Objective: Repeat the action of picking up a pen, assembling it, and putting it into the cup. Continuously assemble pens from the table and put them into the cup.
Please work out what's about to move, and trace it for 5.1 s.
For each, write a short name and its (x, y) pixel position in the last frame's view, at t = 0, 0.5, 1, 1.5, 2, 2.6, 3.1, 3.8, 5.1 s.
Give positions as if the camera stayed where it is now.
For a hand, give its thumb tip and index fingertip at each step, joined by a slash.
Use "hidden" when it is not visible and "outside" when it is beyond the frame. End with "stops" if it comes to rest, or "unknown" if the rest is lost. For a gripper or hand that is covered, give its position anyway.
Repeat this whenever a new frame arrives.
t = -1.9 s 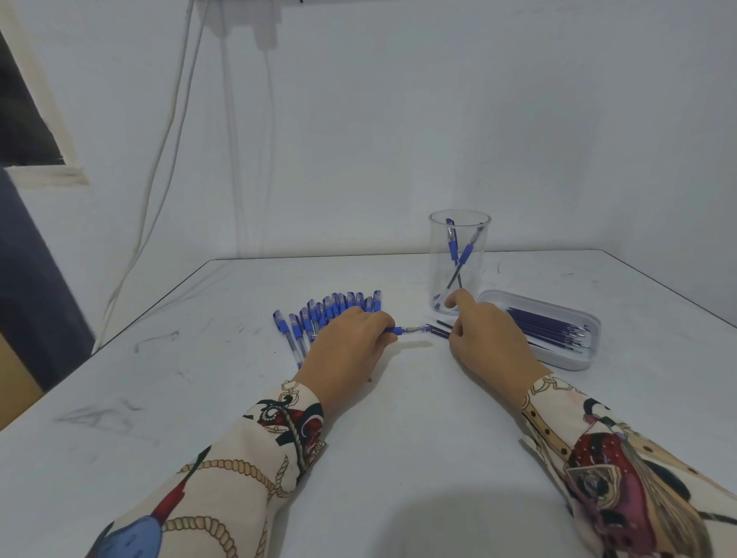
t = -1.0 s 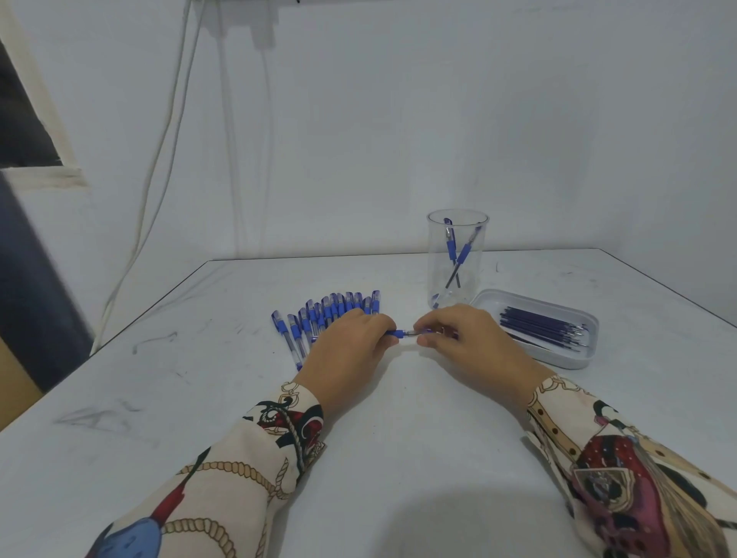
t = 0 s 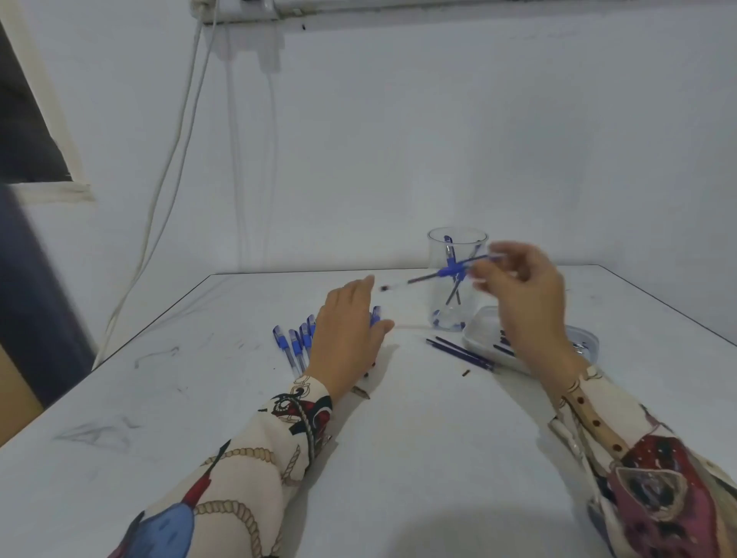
clear pen with blue grip: (443, 272) (469, 228) (455, 272) (456, 279) stops
clear pen with blue grip: (375, 319) (375, 319) (375, 319) (375, 319) (376, 308) (394, 339) (402, 358) (386, 351) (394, 354)
clear pen cap with blue clip: hidden hidden hidden hidden hidden (434, 333) (421, 355) (423, 351) hidden
clear pen cap with blue clip: (483, 259) (490, 201) hidden hidden hidden hidden hidden hidden hidden
left hand: (390, 315)/(371, 273) (458, 280)/(428, 254) (453, 277)/(429, 254) (372, 308)/(371, 313) (376, 322)/(365, 326) (377, 335)/(388, 327) (411, 357)/(407, 348) (402, 346)/(393, 335) (398, 353)/(403, 348)
right hand: (477, 264)/(487, 249) (495, 200)/(493, 187) (470, 221)/(467, 247) (444, 282)/(435, 288) (436, 335)/(434, 349) (436, 335)/(431, 316) (416, 360)/(404, 357) (430, 348)/(424, 346) (409, 346)/(404, 343)

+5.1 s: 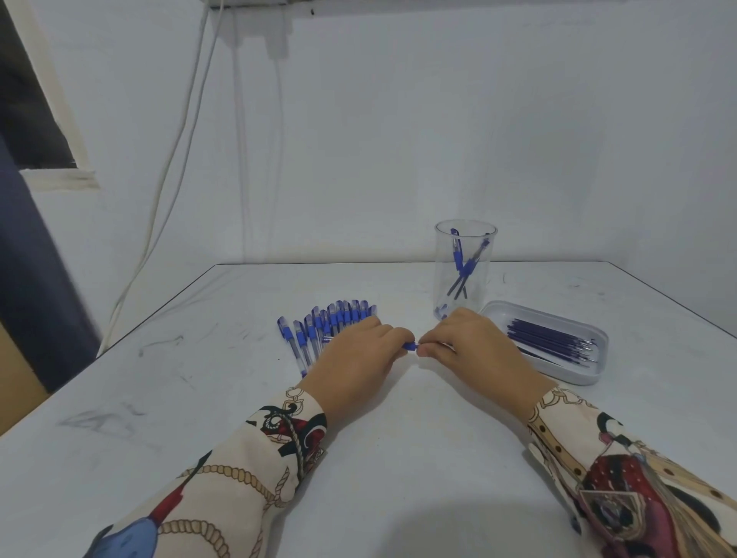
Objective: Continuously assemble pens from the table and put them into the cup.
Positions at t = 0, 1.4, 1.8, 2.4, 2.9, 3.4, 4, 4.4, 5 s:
small silver pen tip: (419, 346) (423, 343) (426, 342) hidden hidden hidden hidden hidden (446, 363)
left hand: (404, 347)/(409, 342) (405, 339)/(411, 328) (400, 338)/(407, 331) (395, 336)/(407, 325) (395, 338)/(405, 328) (397, 337)/(406, 328) (398, 338)/(408, 327) (398, 340)/(408, 329) (402, 340)/(407, 334)
right hand: (416, 340)/(410, 337) (419, 340)/(416, 335) (426, 339)/(422, 334) (443, 353)/(435, 354) (447, 347)/(435, 339) (436, 355)/(428, 349) (446, 353)/(434, 356) (440, 358)/(435, 354) (431, 348)/(426, 333)

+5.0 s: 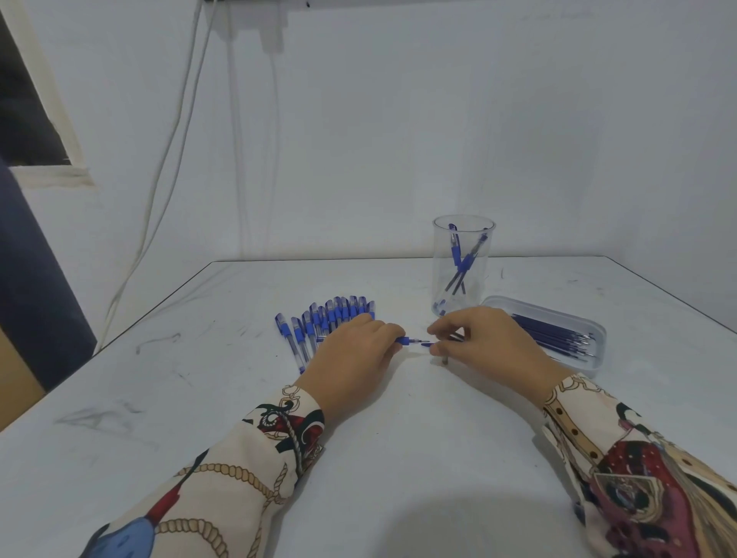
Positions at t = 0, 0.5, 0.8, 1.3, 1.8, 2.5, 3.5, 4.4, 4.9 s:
clear pen with blue grip: (401, 341) (403, 341) (400, 340) (377, 329) (383, 334) (386, 335) (399, 341) (389, 324) (394, 327)
dark blue ink refill: (418, 342) (420, 341) (421, 340) (466, 320) (461, 336) (468, 341) stops
dark blue ink refill: hidden hidden hidden hidden hidden hidden (524, 345) (467, 323) (458, 322)
left hand: (401, 336)/(405, 330) (403, 335)/(409, 329) (400, 335)/(405, 329) (373, 323)/(380, 320) (383, 327)/(386, 323) (386, 330)/(390, 324) (399, 335)/(404, 329) (379, 329)/(390, 317) (384, 331)/(397, 316)
right hand: (429, 344)/(425, 328) (428, 335)/(422, 335) (434, 334)/(427, 339) (491, 316)/(482, 322) (478, 331)/(469, 334) (470, 334)/(468, 335) (527, 342)/(532, 343) (475, 316)/(463, 315) (470, 314)/(458, 314)

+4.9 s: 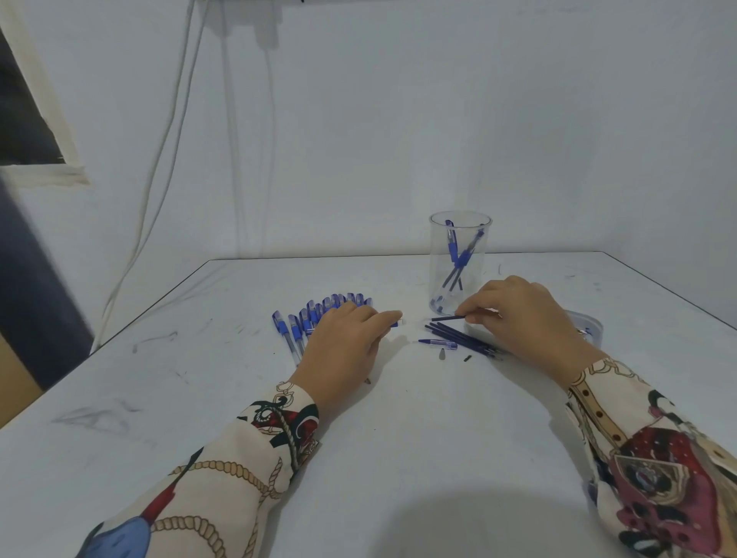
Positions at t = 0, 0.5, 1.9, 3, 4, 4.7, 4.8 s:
clear pen with blue grip: (390, 323) (391, 324) (407, 334) (402, 327) stops
small silver pen tip: (442, 354) (442, 354) (442, 354) (422, 327) stops
dark blue ink refill: (455, 318) (453, 317) (430, 332) hidden hidden hidden hidden
left hand: (381, 328)/(393, 313) (380, 329)/(396, 314) (404, 333)/(405, 329) (397, 330)/(398, 323) stops
right hand: (467, 310)/(454, 310) (465, 308)/(452, 308) (420, 333)/(417, 321) (418, 329)/(426, 323) (423, 309)/(418, 333) (423, 309)/(419, 329) (422, 316)/(420, 330)

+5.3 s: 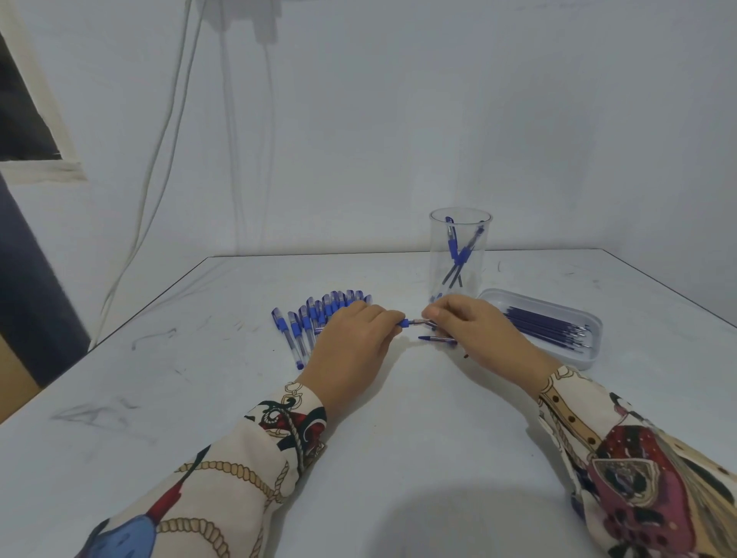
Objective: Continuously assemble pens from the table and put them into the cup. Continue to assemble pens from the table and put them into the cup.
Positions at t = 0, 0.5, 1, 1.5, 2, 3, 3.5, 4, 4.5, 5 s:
clear pen with blue grip: (401, 323) (392, 326) (397, 328) (403, 328) (406, 329) (485, 178) (459, 252) stops
clear pen with blue grip: (368, 299) (368, 299) (368, 299) (368, 299) (368, 299) (368, 299) (368, 299) (368, 299) (388, 311) (408, 323)
clear pen cap with blue clip: (436, 338) (430, 336) (416, 328) (423, 327) (423, 328) (522, 157) hidden hidden hidden hidden
left hand: (398, 324)/(398, 320) (386, 331)/(389, 325) (392, 332)/(392, 325) (399, 326)/(397, 327) (398, 331)/(398, 330) (459, 257)/(426, 230) (461, 253)/(434, 230) (371, 280)/(373, 282) (367, 305)/(359, 311) (403, 315)/(408, 306)
right hand: (428, 308)/(421, 318) (435, 326)/(429, 324) (421, 321)/(412, 317) (422, 326)/(413, 317) (423, 327)/(413, 318) (519, 158)/(524, 143) (468, 205)/(458, 221) (447, 258)/(435, 262) (438, 314)/(428, 319) (438, 315)/(431, 294)

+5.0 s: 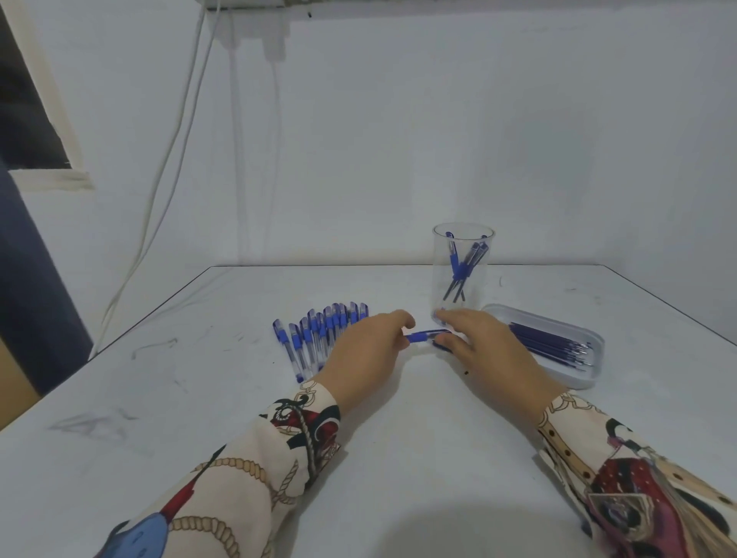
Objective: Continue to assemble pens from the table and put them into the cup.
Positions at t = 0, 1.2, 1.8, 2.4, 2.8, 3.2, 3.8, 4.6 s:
clear pen with blue grip: (409, 338) (396, 355) (384, 346) (388, 352) (396, 356) stops
clear pen cap with blue clip: (436, 334) (419, 354) (432, 359) hidden hidden hidden hidden hidden
left hand: (404, 330)/(409, 321) (416, 352)/(408, 338) (385, 336)/(389, 334) (389, 339)/(395, 341) (401, 346)/(405, 346) stops
right hand: (438, 330)/(432, 309) (424, 349)/(416, 346) (443, 346)/(435, 346) (413, 348)/(410, 332) (414, 360)/(414, 354) (411, 348)/(407, 336) (412, 347)/(407, 340) (419, 352)/(416, 351)

